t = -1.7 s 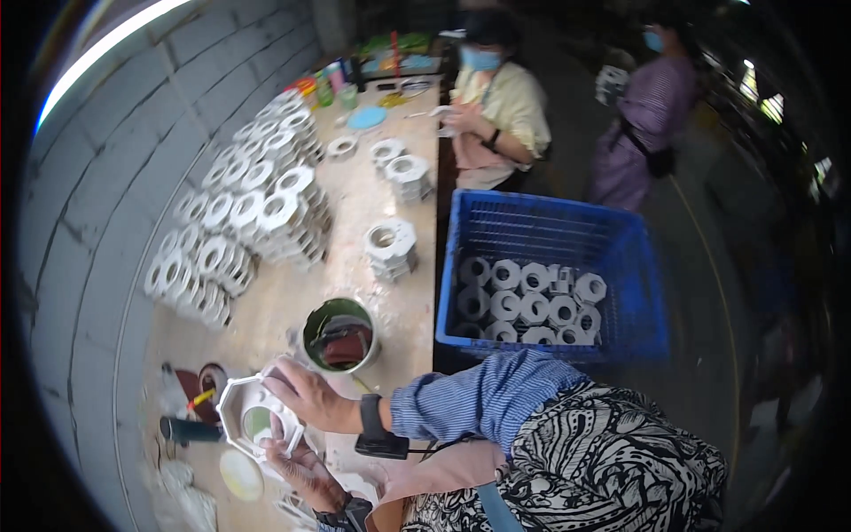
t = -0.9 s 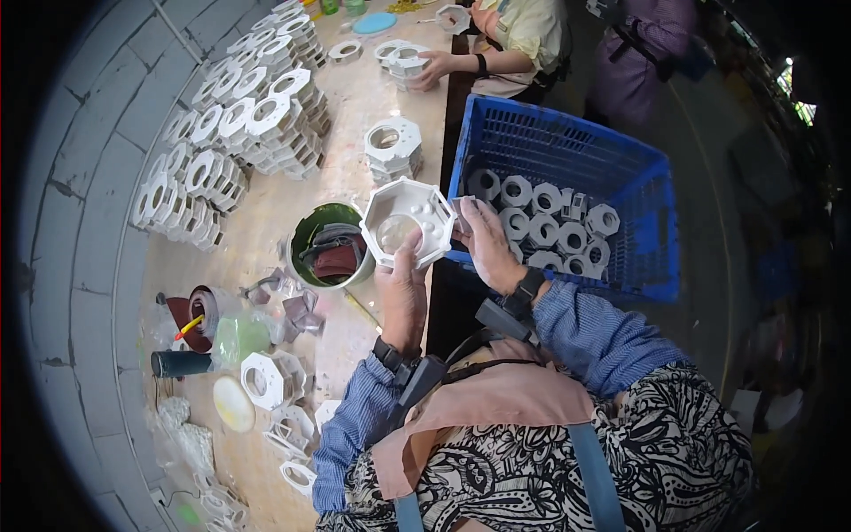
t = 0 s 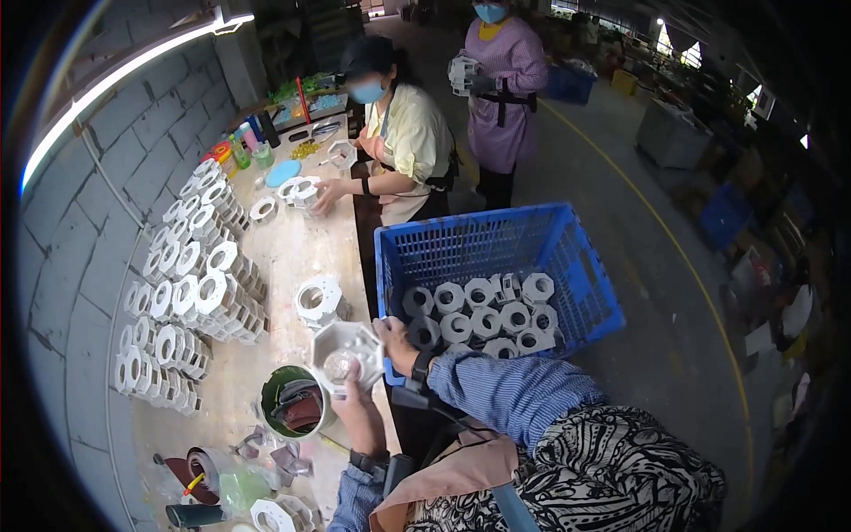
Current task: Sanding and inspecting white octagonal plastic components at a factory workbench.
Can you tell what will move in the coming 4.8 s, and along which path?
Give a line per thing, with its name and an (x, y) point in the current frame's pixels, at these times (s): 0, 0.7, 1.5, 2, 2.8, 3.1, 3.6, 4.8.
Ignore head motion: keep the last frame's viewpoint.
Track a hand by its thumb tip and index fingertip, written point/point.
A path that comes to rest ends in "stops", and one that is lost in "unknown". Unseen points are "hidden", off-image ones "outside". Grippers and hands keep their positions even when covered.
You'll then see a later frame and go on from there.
white octagonal plastic frame: (347, 358) (344, 361) (369, 376) (328, 405) (327, 427) (328, 438) (337, 451) (311, 465)
small maroon sandpaper piece: (382, 329) (398, 342) (399, 338) (386, 360) (405, 416) (394, 425) (385, 438) (362, 434)
left hand: (355, 369)/(352, 359) (351, 370)/(347, 360) (369, 390)/(368, 379) (333, 422)/(336, 428) (340, 439)/(337, 426) (335, 457)/(341, 451) (349, 470)/(346, 475) (327, 501)/(328, 491)
right hand: (373, 334)/(374, 327) (399, 323)/(395, 337) (393, 328)/(395, 340) (374, 349)/(377, 361) (396, 423)/(392, 414) (385, 431)/(378, 423) (372, 436)/(367, 440) (351, 423)/(347, 443)

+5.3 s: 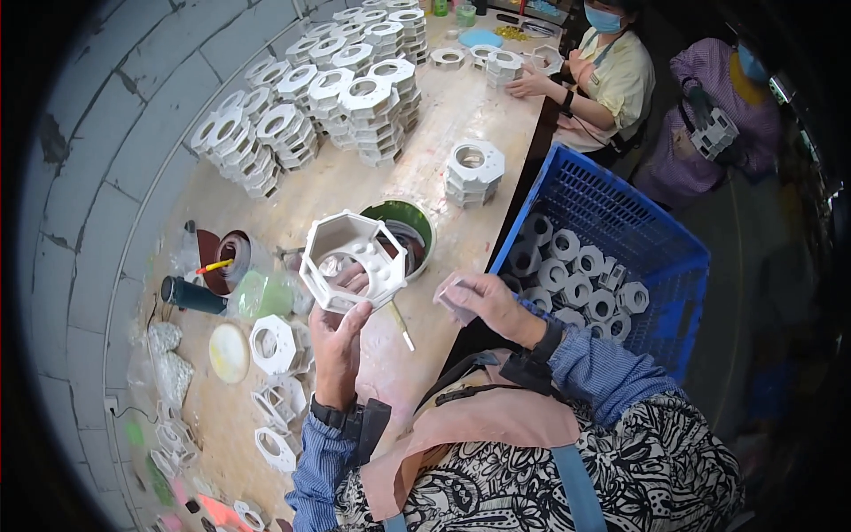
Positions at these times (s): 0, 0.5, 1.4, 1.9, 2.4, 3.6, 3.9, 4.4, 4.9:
white octagonal plastic frame: (352, 262) (386, 237) (369, 229) (379, 225) (396, 221) (452, 257) (415, 267) (399, 276) (407, 282)
small maroon sandpaper piece: (457, 301) (482, 281) (473, 289) (474, 292) (473, 286) (494, 274) (449, 281) (433, 287) (441, 296)
white octagonal plastic frame: (274, 344) (274, 344) (274, 344) (274, 344) (274, 344) (274, 344) (272, 341) (243, 357) (266, 356)
left hand: (367, 304)/(355, 267) (408, 265)/(400, 241) (401, 251)/(375, 232) (408, 253)/(380, 229) (433, 262)/(417, 249) (314, 311)/(292, 309) (300, 349)/(277, 341) (219, 389)/(226, 356) (296, 364)/(269, 350)
right hand: (449, 290)/(443, 301) (470, 268)/(466, 281) (468, 285)/(467, 294) (465, 286)/(457, 289) (462, 281)/(471, 280) (510, 249)/(523, 279) (470, 255)/(466, 279) (446, 261)/(444, 283) (453, 275)/(460, 295)

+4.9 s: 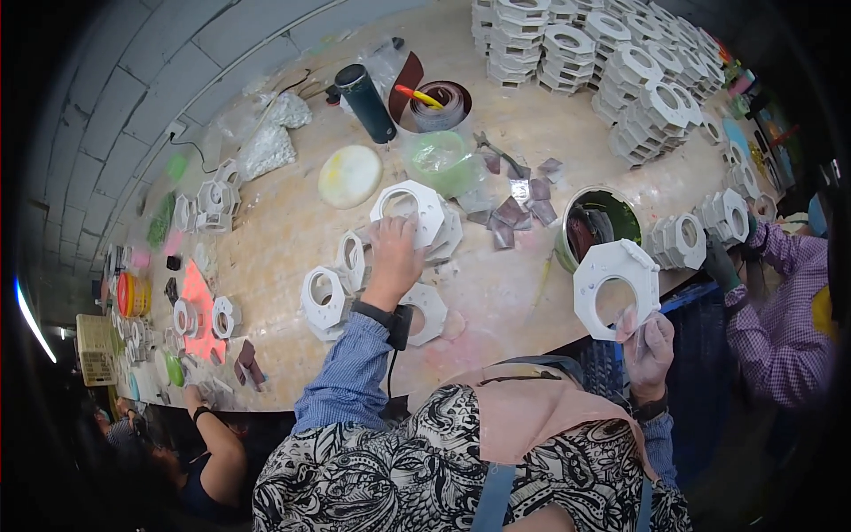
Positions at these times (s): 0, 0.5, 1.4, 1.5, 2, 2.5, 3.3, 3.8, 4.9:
white octagonal plastic frame: (616, 290) (615, 301) (627, 318) (625, 322) (631, 319) (652, 316) (676, 290) (683, 311) (665, 332)
small maroon sandpaper piece: (629, 326) (614, 344) (670, 357) (666, 361) hidden hidden (693, 331) (690, 361) (702, 315)
white octagonal plastic frame: (407, 215) (405, 216) (426, 220) stops
left hand: (425, 246)/(415, 213) (409, 254)/(400, 222) (565, 311)/(569, 281) (577, 319)/(581, 291) (615, 301)/(617, 299) (629, 316)/(638, 286) (663, 293)/(662, 272) (672, 305)/(669, 299) (646, 333)/(658, 314)
right hand: (655, 323)/(640, 339) (622, 327)/(600, 327) (689, 333)/(669, 373) (684, 336)/(664, 376) (605, 370)/(606, 362) (651, 377)/(660, 376) (703, 325)/(690, 321) (701, 358)/(690, 345) (697, 317)/(693, 320)

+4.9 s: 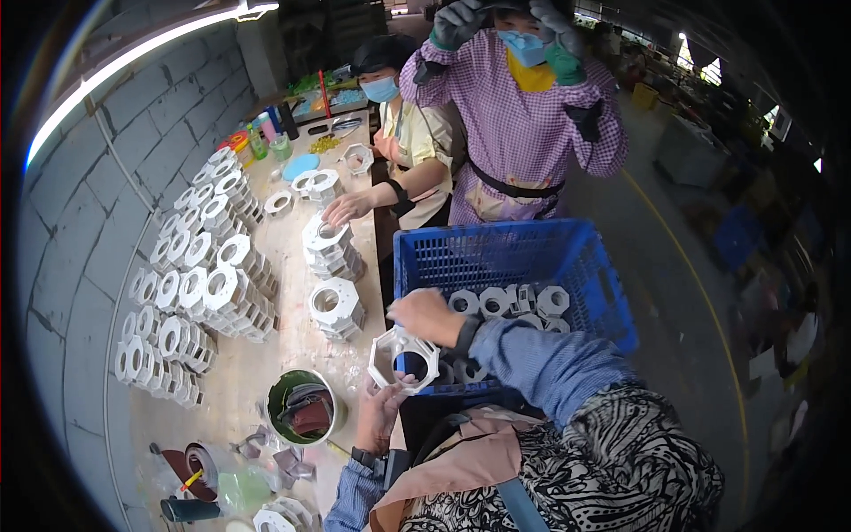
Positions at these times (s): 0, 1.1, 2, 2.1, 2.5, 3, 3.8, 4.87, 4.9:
white octagonal plastic frame: (403, 360) (406, 365) (399, 406) (401, 407) (400, 409) (400, 409) (388, 425) (374, 447) (374, 448)
small maroon sandpaper piece: (396, 311) (427, 319) (437, 351) (432, 354) (428, 364) (420, 375) (401, 388) (398, 406) (399, 406)
left hand: (395, 388)/(387, 364) (394, 397)/(387, 372) (391, 433)/(389, 413) (392, 435)/(390, 415) (394, 437)/(388, 415) (391, 436)/(386, 414) (360, 445)/(382, 433) (330, 467)/(354, 443) (330, 469)/(354, 444)
right hand: (395, 320)/(401, 321) (423, 315)/(425, 323) (435, 336)/(437, 354) (429, 341)/(429, 358) (424, 353)/(424, 369) (413, 371)/(410, 380) (393, 385)/(388, 391) (390, 396)/(379, 406) (390, 397)/(379, 406)

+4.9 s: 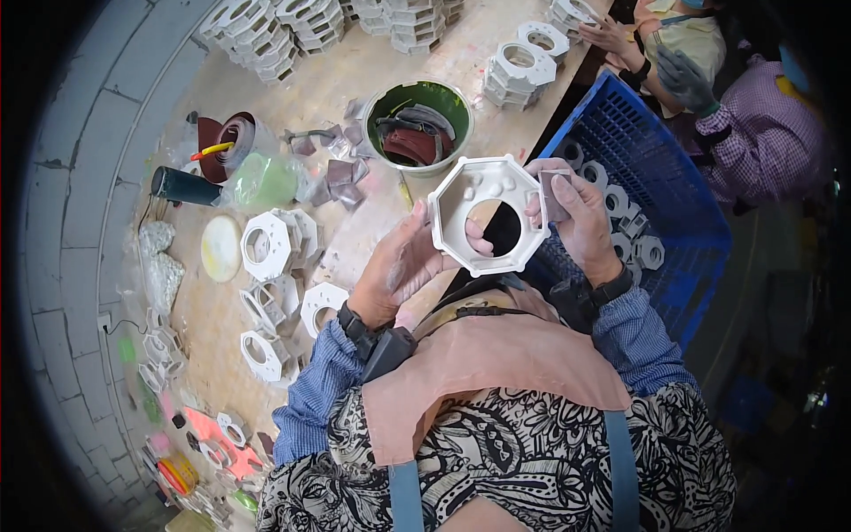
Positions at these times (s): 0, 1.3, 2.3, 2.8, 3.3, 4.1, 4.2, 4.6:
white octagonal plastic frame: (489, 215) (463, 208) (444, 218) (435, 200) (433, 230) (424, 236) stops
small maroon sandpaper piece: (556, 196) (541, 209) (494, 204) (510, 207) (510, 210) (495, 215) stops
left hand: (422, 202)/(464, 196) (417, 227)/(435, 195) (455, 248)/(437, 198) (464, 274)/(445, 195) (406, 224)/(414, 197) (381, 218)/(402, 200) (376, 214)/(402, 202) (373, 210)/(402, 205)
right hand: (559, 178)/(532, 177) (543, 188)/(512, 196) (505, 184)/(477, 198) (522, 183)/(502, 201) (513, 182)/(512, 218) (495, 191)/(468, 198) (492, 191)/(465, 199) (486, 190)/(460, 199)

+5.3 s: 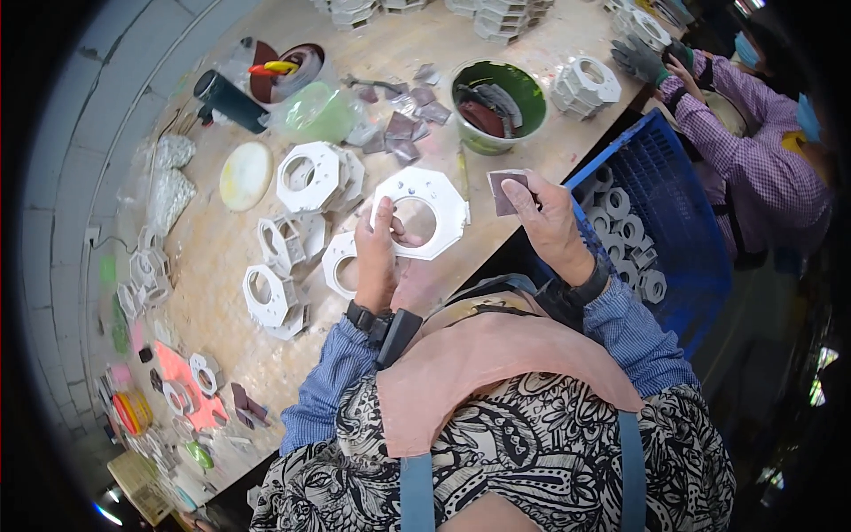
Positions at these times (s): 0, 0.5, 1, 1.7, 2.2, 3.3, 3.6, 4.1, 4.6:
white octagonal plastic frame: (419, 213) (431, 226) (435, 228) (436, 231) (438, 229) (439, 227) (419, 237) (420, 223) (456, 170)
small maroon sandpaper piece: (509, 192) (479, 193) (476, 186) (459, 209) (436, 192) (455, 200) (463, 187) (481, 159) (509, 115)
left hand: (387, 200)/(399, 205) (406, 218)/(409, 222) (411, 221)/(398, 222) (416, 224)/(401, 229) (420, 224)/(401, 227) (419, 225)/(402, 228) (404, 228)/(391, 228) (399, 214)/(390, 221) (393, 169)/(408, 168)
right hand: (508, 186)/(503, 184) (475, 184)/(474, 192) (470, 179)/(476, 183) (445, 201)/(460, 204) (434, 191)/(447, 190) (447, 202)/(448, 200) (420, 198)/(421, 199) (447, 184)/(442, 200) (514, 96)/(512, 115)

